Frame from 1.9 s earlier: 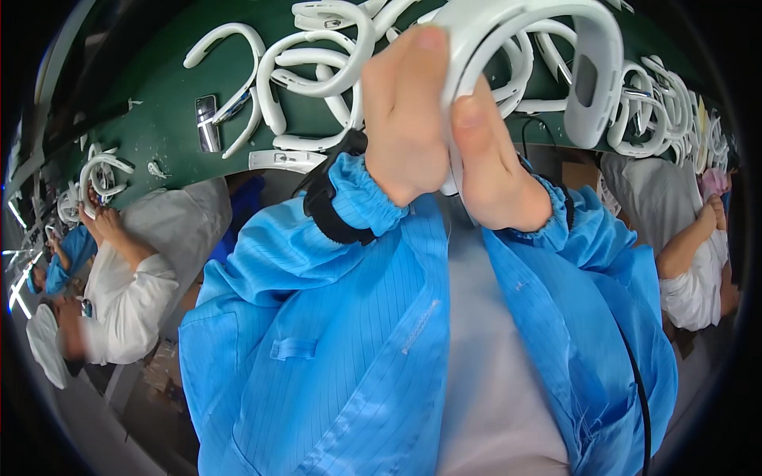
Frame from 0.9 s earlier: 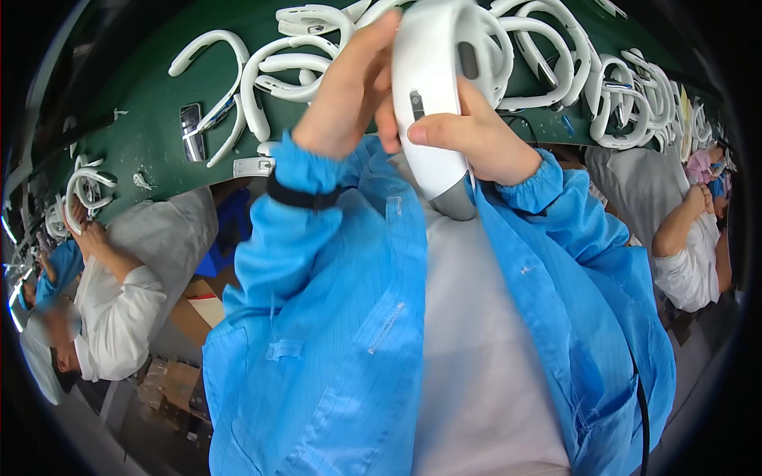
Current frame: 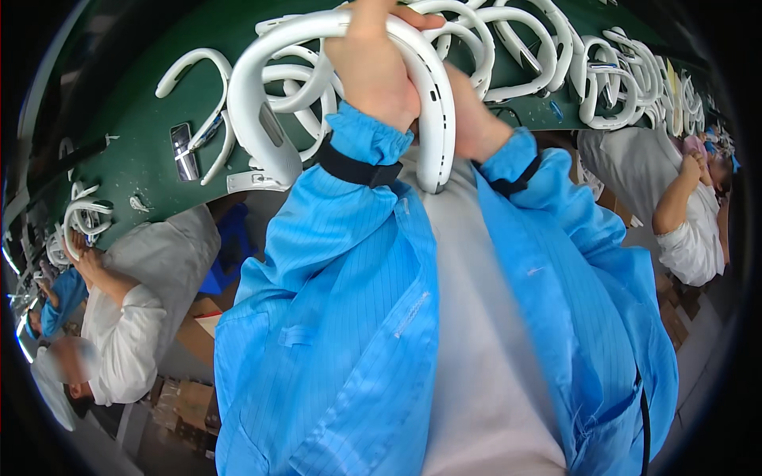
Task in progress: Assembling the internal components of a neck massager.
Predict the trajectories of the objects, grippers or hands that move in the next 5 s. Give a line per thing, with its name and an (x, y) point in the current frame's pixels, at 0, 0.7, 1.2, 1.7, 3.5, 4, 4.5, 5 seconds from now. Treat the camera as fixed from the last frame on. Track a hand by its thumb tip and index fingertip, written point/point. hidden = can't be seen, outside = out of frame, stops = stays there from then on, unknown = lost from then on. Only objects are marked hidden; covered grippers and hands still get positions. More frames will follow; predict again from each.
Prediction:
white U-shaped neck massager: (327, 24) (282, 49) (184, 15) (264, 25) (474, 42) (423, 30) (433, 69) (431, 57)
left hand: outside/(407, 13) (336, 43)/(361, 43) (241, 73)/(345, 15) (243, 6)/(285, 17) (372, 74)/(372, 42) (372, 52)/(400, 53) (416, 66)/(414, 44) (382, 63)/(409, 45)
right hand: (422, 48)/(382, 64) (389, 57)/(375, 77) outside/(394, 13) outside/(349, 46) (489, 63)/(388, 71) (447, 25)/(377, 65) (440, 64)/(378, 76) (443, 54)/(363, 79)

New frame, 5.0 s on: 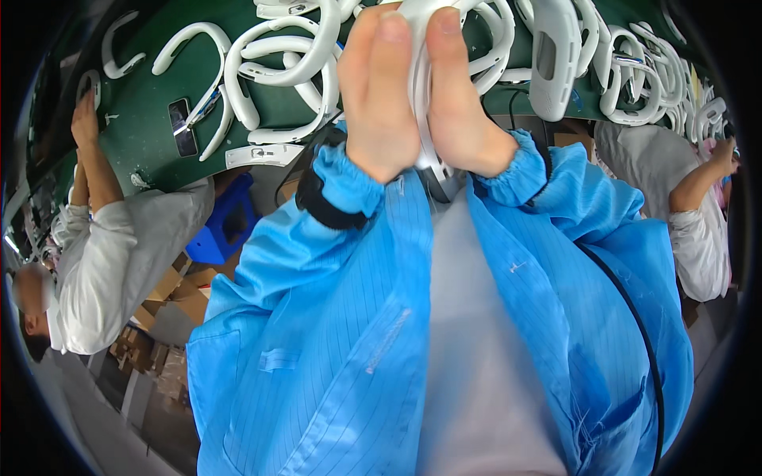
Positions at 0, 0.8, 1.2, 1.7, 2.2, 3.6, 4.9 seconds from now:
white U-shaped neck massager: (423, 18) outside outside outside outside outside outside
left hand: (362, 24)/(401, 7) outside outside/(406, 15) outside outside outside outside
right hand: (432, 11)/(348, 43) outside/(342, 16) (455, 1)/(345, 27) outside outside/(364, 7) outside/(375, 0) outside/(355, 18)

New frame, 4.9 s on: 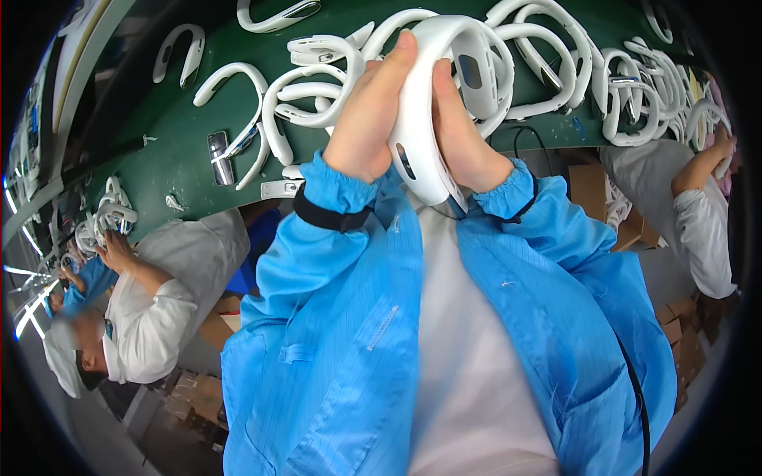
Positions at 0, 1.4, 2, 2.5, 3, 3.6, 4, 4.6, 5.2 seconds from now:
white U-shaped neck massager: (426, 54) (459, 56) (430, 44) (427, 70) (425, 48) (492, 61) (501, 73) (499, 92) (410, 41)
left hand: (409, 38)/(449, 60) (362, 80)/(416, 50) (375, 58)/(417, 54) (367, 106)/(396, 66) (385, 79)/(409, 78) (476, 177)/(461, 133) (352, 199)/(328, 185) (365, 214)/(356, 208) (353, 83)/(429, 106)
right hand: (439, 61)/(382, 74) (475, 59)/(412, 97) (441, 43)/(400, 89) (449, 65)/(378, 128) (443, 42)/(394, 75) (524, 79)/(471, 90) (516, 96)/(494, 114) (524, 116)/(497, 127) (513, 108)/(468, 80)

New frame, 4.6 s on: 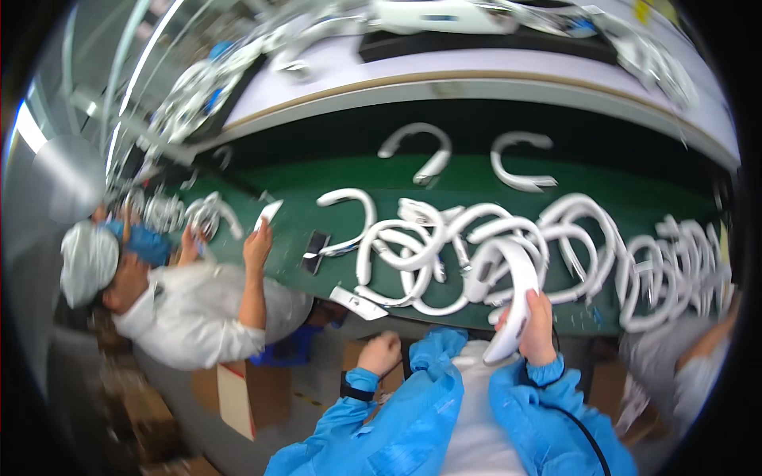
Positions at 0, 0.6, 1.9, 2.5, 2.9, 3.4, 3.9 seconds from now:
white U-shaped neck massager: (522, 271) (471, 226) (526, 257) (553, 288) (501, 269) (508, 256) (493, 278)
left hand: (400, 342)/(395, 337) (434, 240)/(470, 267) (488, 273)/(495, 243) (510, 304)/(526, 292) (482, 255)/(507, 259) (486, 249)/(507, 265) (479, 246)/(505, 252)
right hand: (532, 289)/(514, 297) (514, 275)/(496, 257) (522, 276)/(487, 256) (515, 329)/(476, 347) (506, 257)/(476, 270) (506, 260)/(474, 274) (499, 263)/(475, 266)

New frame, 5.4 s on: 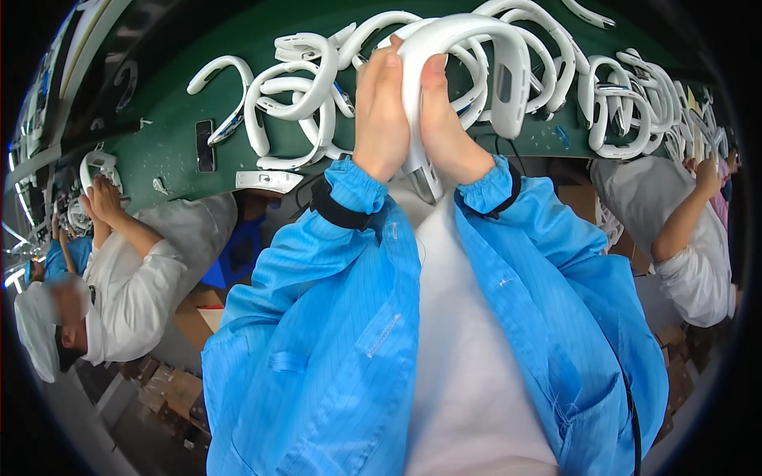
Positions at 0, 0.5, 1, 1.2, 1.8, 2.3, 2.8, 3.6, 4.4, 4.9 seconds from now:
white U-shaped neck massager: (431, 38) (451, 27) (427, 14) (409, 23) (459, 29) (419, 36) (401, 39) (381, 53) (411, 54) (417, 54)
left hand: (382, 59)/(407, 52) (455, 93)/(428, 79) (468, 121)/(437, 94) (451, 110)/(423, 94) (344, 74)/(370, 84) (317, 34)/(373, 42) (386, 12)/(412, 43) (346, 64)/(382, 58) (385, 78)/(401, 72) (373, 64)/(408, 65)
right hand: (436, 57)/(386, 50) (487, 19)/(426, 31) (464, 12)/(427, 39) (442, 8)/(405, 36) (502, 1)/(420, 31) (445, 58)/(430, 82) (414, 65)/(385, 83) (403, 48)/(362, 80) (434, 54)/(390, 86) (438, 50)/(389, 80)

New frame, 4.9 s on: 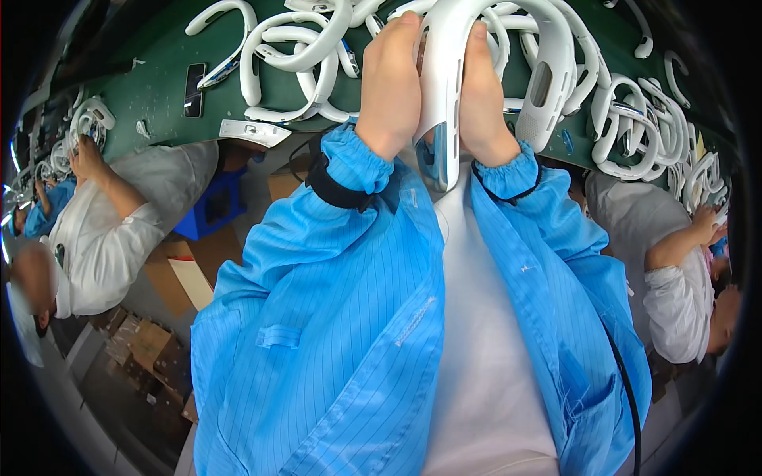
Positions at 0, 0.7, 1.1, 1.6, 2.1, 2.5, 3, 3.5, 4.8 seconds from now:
white U-shaped neck massager: (452, 24) (457, 22) (459, 25) (465, 31) outside (532, 16) (508, 8) (469, 9) (414, 17)
left hand: (401, 24)/(438, 33) (405, 16)/(444, 40) (406, 17)/(448, 40) (413, 23)/(452, 44) (496, 106)/(454, 32) (493, 90)/(471, 42) (455, 32)/(487, 54) (450, 17)/(499, 48) (403, 20)/(468, 37)

